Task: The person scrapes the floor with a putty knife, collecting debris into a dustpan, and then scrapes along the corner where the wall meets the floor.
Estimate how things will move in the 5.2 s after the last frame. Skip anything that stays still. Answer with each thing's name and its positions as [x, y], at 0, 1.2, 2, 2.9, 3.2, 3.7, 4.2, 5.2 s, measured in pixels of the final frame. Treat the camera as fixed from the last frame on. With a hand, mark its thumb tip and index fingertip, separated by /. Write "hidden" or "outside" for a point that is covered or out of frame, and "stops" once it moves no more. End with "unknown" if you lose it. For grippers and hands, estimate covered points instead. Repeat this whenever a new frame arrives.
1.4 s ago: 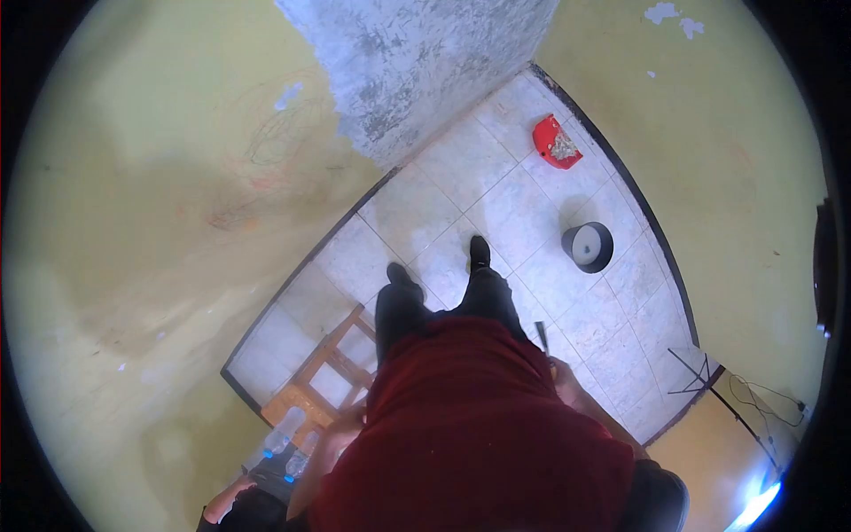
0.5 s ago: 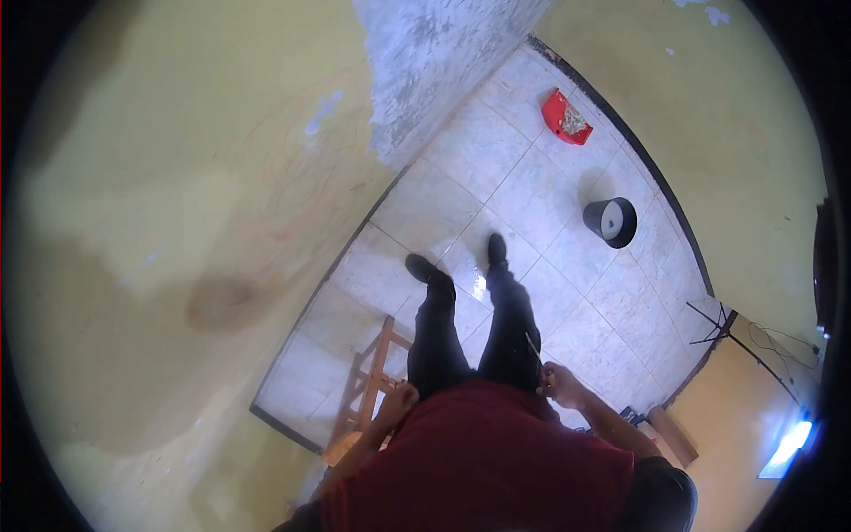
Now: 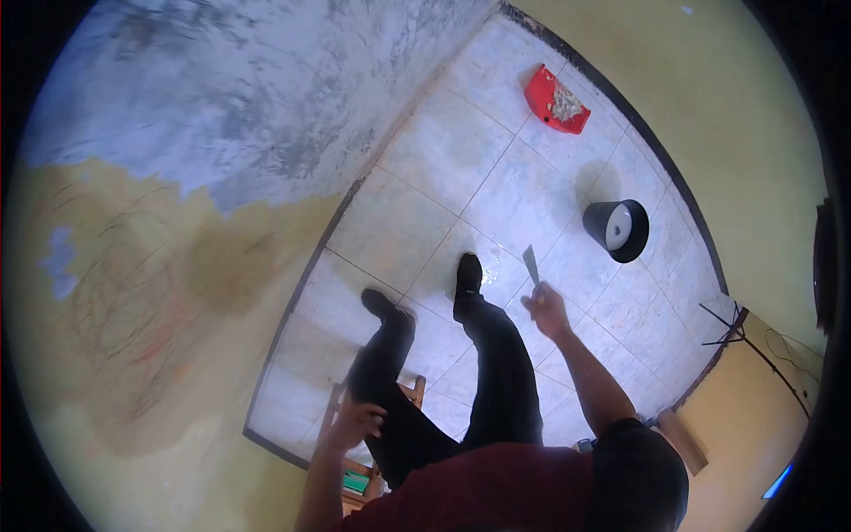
metal putty knife: [532, 267] [360, 193] [357, 196] [360, 192] [357, 198] [363, 188] stops
left hand: [378, 424]/[382, 416] [222, 305]/[207, 323] [254, 291]/[234, 303] [252, 285]/[232, 294] [347, 209]/[361, 193] [346, 201]/[354, 180] [345, 203]/[355, 181] [338, 219]/[345, 194]
right hand: [523, 299]/[534, 302] [361, 204]/[363, 196] [359, 206]/[359, 200] [360, 204]/[360, 196] [359, 206]/[359, 198] [364, 198]/[363, 193] stops

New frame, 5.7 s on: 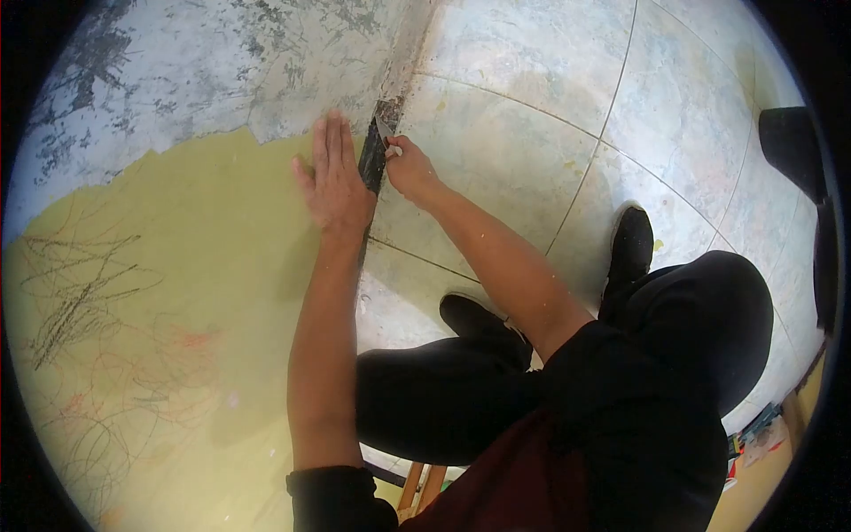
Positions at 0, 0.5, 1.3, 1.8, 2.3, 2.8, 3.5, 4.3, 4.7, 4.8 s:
metal putty knife: [386, 136] [381, 142] [396, 131] [393, 117] [384, 133] [392, 120] [396, 112] [402, 106] [398, 118] [397, 121]
right hand: [393, 151]/[391, 145] [389, 147]/[389, 141] [408, 141]/[404, 138] [397, 134]/[393, 139] [395, 141]/[393, 137] [398, 136]/[395, 145] [399, 125]/[397, 139] [395, 118]/[397, 129] [397, 126]/[398, 137] [393, 137]/[394, 141]

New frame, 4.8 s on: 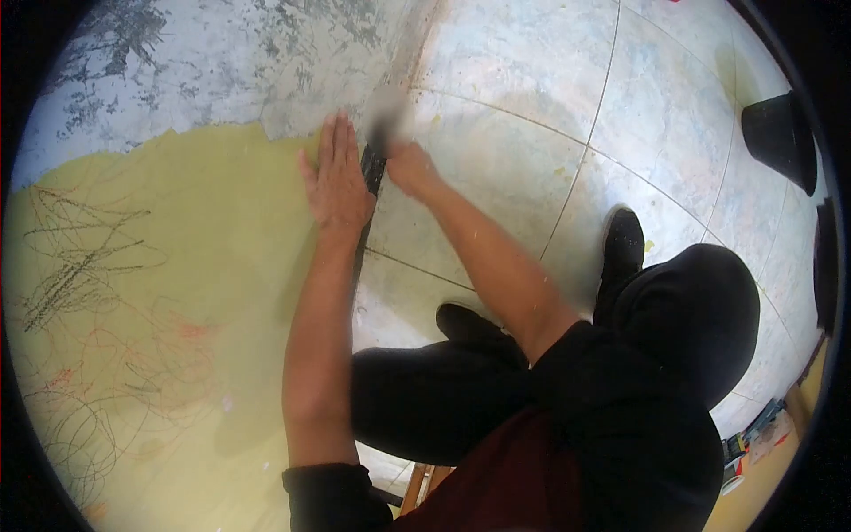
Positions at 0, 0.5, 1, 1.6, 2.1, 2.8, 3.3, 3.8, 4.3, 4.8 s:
metal putty knife: [394, 132] [388, 147] [383, 164] hidden hidden hidden hidden hidden [396, 134] [381, 147]
left hand: [355, 184]/[349, 121] [355, 188]/[347, 125] [346, 177]/[333, 126] [333, 185]/[324, 142] [328, 182]/[323, 140] [326, 180]/[327, 144] [324, 172]/[326, 135] [325, 184]/[328, 143] [323, 181]/[326, 140] [322, 177]/[327, 136]
right hand: [391, 145]/[391, 151] [392, 139]/[393, 149] [386, 168]/[392, 151] [391, 138]/[393, 129] [383, 166]/[385, 155] [397, 142]/[400, 131] [380, 168]/[381, 156] [390, 151]/[392, 139] [390, 146]/[391, 136] [379, 167]/[379, 156]

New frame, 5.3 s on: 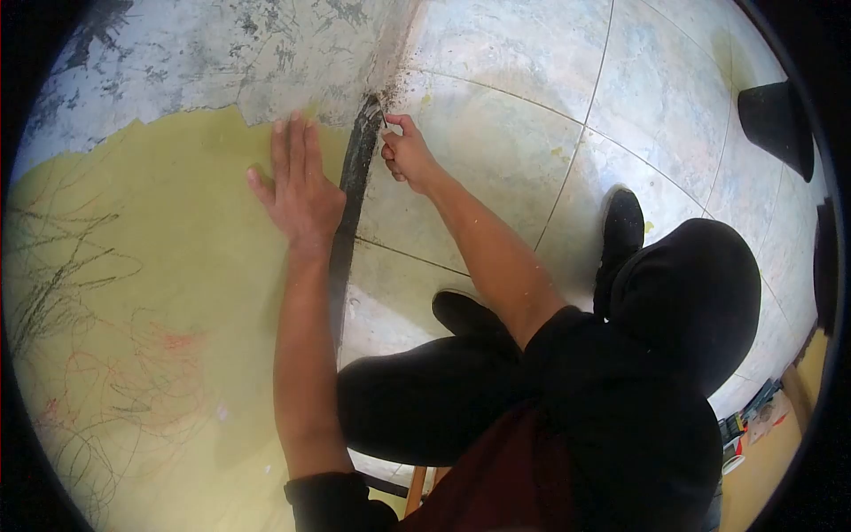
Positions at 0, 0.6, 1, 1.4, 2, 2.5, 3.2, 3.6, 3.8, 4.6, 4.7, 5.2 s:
metal putty knife: [383, 116] [387, 108] [389, 102] [371, 119] [368, 126] [382, 116] [371, 128] [384, 106] [386, 107] [379, 115] [386, 106] [387, 103]
left hand: [306, 173]/[311, 126] [308, 174]/[308, 125] [309, 178]/[312, 130] [307, 165]/[309, 119] [308, 162]/[309, 117] [311, 171]/[312, 122] [308, 167]/[308, 119] [305, 179]/[301, 131] [316, 180]/[296, 130] [200, 116]/[93, 131] [211, 128]/[103, 140] [218, 144]/[104, 161]
right hand: [384, 133]/[383, 124] [383, 125]/[384, 119] [391, 127]/[391, 115] [373, 138]/[373, 125] [368, 137]/[370, 124] [379, 132]/[379, 123] [367, 148]/[368, 136] [380, 123]/[382, 114] [387, 128]/[387, 120] [382, 130]/[378, 123] [393, 118]/[386, 114] [391, 114]/[389, 108]

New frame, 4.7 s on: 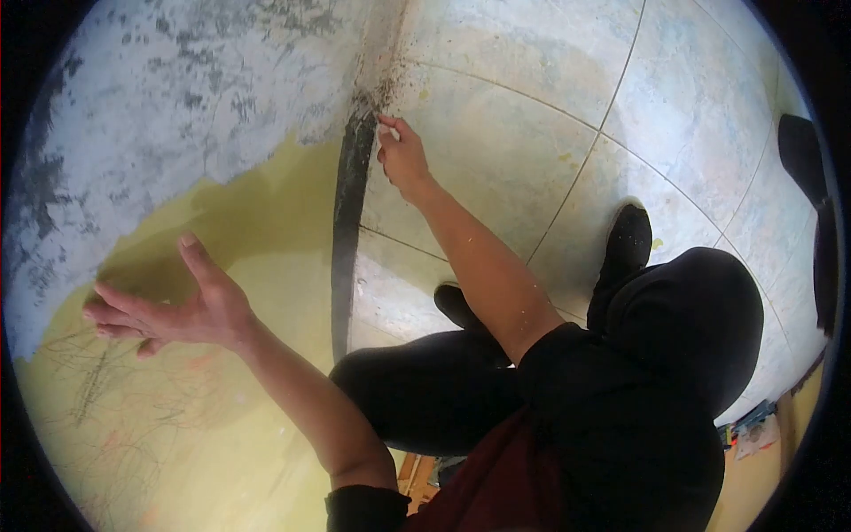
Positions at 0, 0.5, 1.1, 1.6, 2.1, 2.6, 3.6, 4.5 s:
left hand: [184, 226]/[101, 276] [194, 242]/[110, 292] [200, 261]/[116, 310] [208, 276]/[124, 312] [202, 263]/[120, 306] [203, 272]/[123, 313] [204, 258]/[120, 308] [202, 255]/[117, 305]

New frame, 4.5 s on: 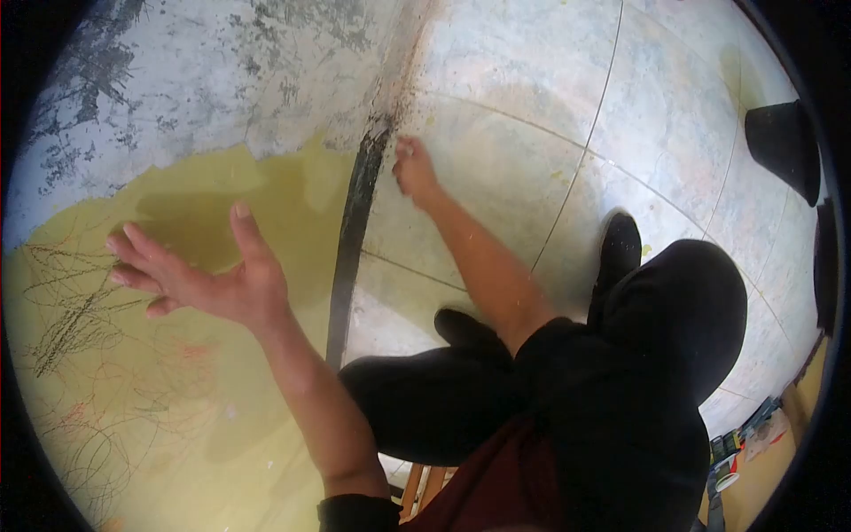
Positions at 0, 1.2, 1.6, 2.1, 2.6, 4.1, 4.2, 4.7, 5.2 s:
metal putty knife: [398, 133] [390, 133] [394, 125] [366, 155] [383, 113] [385, 145] [390, 131] [380, 150] [384, 146]
left hand: [238, 197]/[134, 218] [237, 196]/[133, 220] [236, 202]/[133, 226] [239, 192]/[134, 212] [239, 205]/[133, 222] [245, 224]/[136, 239] [244, 228]/[137, 244] [249, 225]/[139, 239] [251, 218]/[141, 228]
right hand: [398, 150]/[394, 144] [392, 143]/[392, 138] [396, 140]/[395, 138] [368, 174]/[371, 166] [384, 131]/[386, 126] [393, 165]/[396, 152] [395, 151]/[398, 139] [385, 163]/[388, 156] [383, 166]/[384, 162]

